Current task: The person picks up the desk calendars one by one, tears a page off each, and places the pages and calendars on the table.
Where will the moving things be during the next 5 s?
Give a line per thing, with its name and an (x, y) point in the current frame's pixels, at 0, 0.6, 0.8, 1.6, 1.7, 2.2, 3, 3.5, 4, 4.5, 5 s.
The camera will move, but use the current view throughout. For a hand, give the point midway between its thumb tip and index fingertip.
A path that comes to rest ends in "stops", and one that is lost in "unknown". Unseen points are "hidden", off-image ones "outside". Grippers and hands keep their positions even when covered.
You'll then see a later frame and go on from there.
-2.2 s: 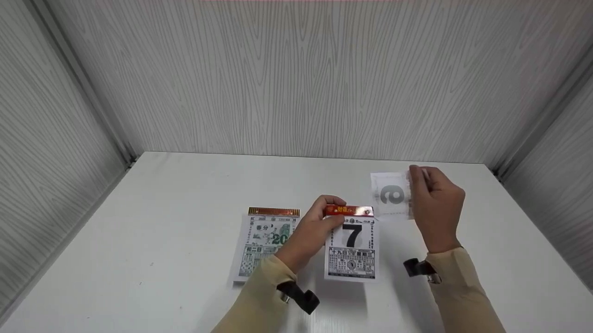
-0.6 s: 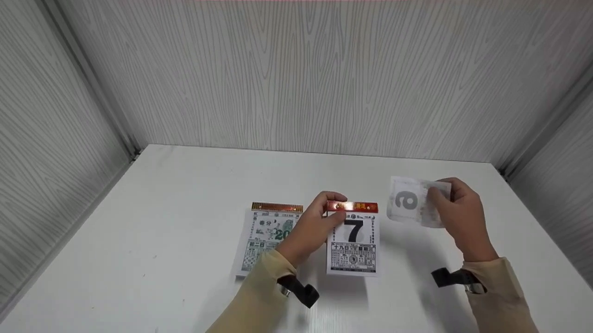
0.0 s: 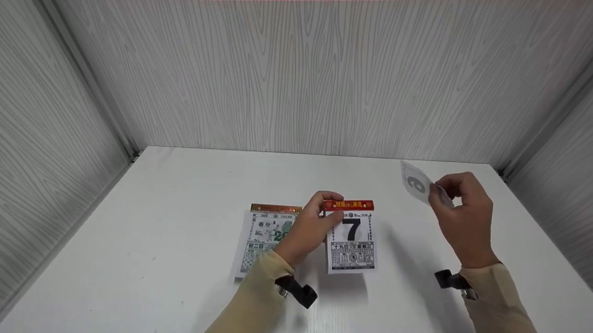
small tear-off calendar with red binding: (350, 237) (360, 247) (375, 267) (372, 259) (372, 258) (370, 257) (369, 257) (368, 242) stops
torn calendar page with black 6: (422, 186) (413, 190) (409, 192) (409, 195) (407, 196) (407, 198) (407, 220) (409, 221) (411, 213) (398, 230) (407, 243)
left hand: (339, 200) (350, 212) (365, 230) (359, 231) (357, 232) (373, 269) (374, 273) (373, 255) stops
right hand: (432, 182) (423, 189) (418, 191) (418, 191) (418, 191) (416, 192) (407, 206) (408, 208) (414, 205) (395, 237) (394, 233)

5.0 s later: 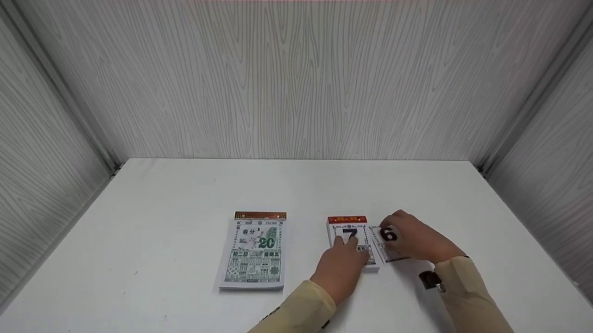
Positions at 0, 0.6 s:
right hand: (378, 233) (366, 228)

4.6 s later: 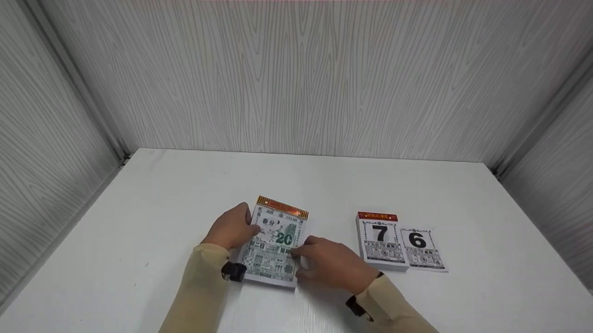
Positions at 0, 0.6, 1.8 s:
large tear-off calendar with gold binding: (274, 243) (276, 242) (289, 226)
left hand: (251, 222) (255, 216) (267, 203)
right hand: (289, 259) (288, 258) (319, 226)

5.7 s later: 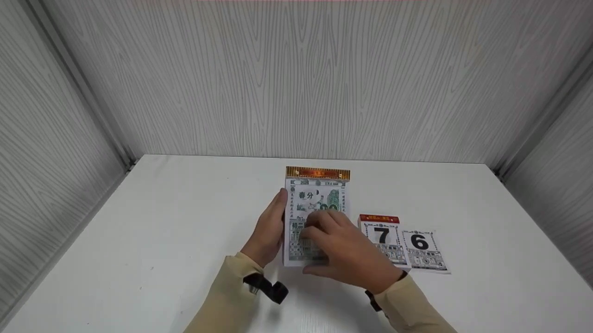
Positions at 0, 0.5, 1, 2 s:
calendar page with green 20: (315, 222) (315, 218) (317, 214) (323, 208)
left hand: (286, 181) (286, 182) (288, 183) (295, 193)
right hand: (298, 251) (302, 251) (315, 245) (333, 221)

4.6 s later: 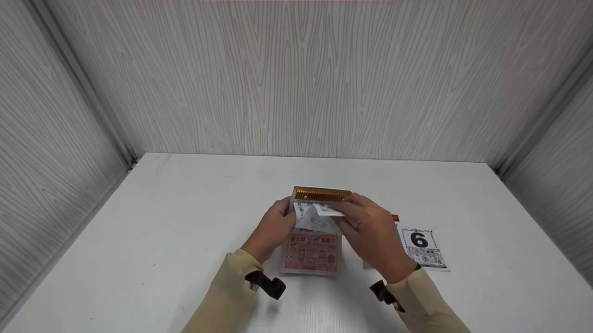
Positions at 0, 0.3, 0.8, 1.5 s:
calendar page with green 20: (317, 216) (320, 211) (326, 215) (324, 203)
left hand: (295, 199) (298, 200) (297, 198) (303, 210)
right hand: (327, 207) (332, 199) (335, 201) (338, 188)

